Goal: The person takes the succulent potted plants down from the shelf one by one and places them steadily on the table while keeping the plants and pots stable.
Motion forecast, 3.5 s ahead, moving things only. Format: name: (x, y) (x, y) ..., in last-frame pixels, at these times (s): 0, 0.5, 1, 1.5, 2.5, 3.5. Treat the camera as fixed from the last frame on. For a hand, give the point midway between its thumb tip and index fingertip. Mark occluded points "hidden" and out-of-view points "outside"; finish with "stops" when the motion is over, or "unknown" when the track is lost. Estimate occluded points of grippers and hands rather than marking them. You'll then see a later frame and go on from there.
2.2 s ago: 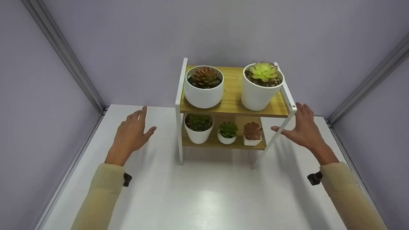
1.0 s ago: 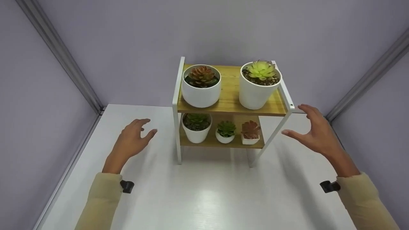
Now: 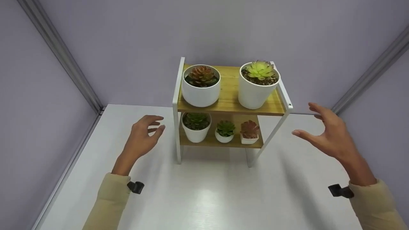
left hand: (165, 123) (171, 123) (174, 120) (176, 120) (179, 120) (182, 122)
right hand: (300, 119) (303, 114) (296, 105) (292, 99) (283, 89) (269, 83)

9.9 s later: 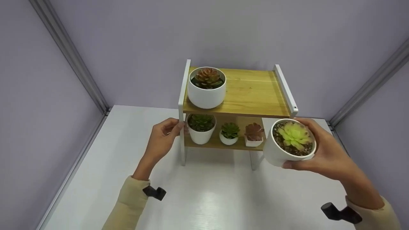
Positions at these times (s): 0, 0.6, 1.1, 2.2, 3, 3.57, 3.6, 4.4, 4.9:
lime-green succulent in tapered white pot: (290, 142) (306, 144) (317, 139) (325, 127) (318, 125) (311, 124) (311, 124) (297, 127) (291, 131)
right hand: (286, 142) (300, 145) (312, 141) (321, 128) (315, 125) (310, 123) (309, 123) (295, 125) (289, 129)

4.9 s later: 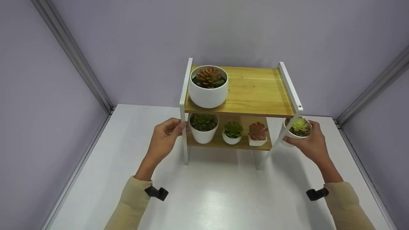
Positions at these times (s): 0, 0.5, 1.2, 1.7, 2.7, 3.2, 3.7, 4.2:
lime-green succulent in tapered white pot: (296, 130) (288, 131) (284, 134) (282, 134) (279, 136) stops
right hand: (294, 128) (287, 129) (283, 132) (282, 133) stops

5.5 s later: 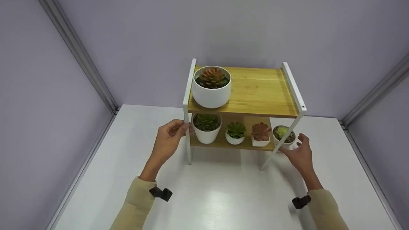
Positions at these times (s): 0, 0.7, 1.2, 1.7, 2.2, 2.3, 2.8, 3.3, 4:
left hand: (191, 125) (191, 125) (191, 125) (192, 125) (187, 117) (185, 115) (184, 107) (186, 95) (204, 83)
right hand: (289, 138) (294, 142) (296, 142) (292, 141) (290, 135) (290, 135) (287, 133) stops

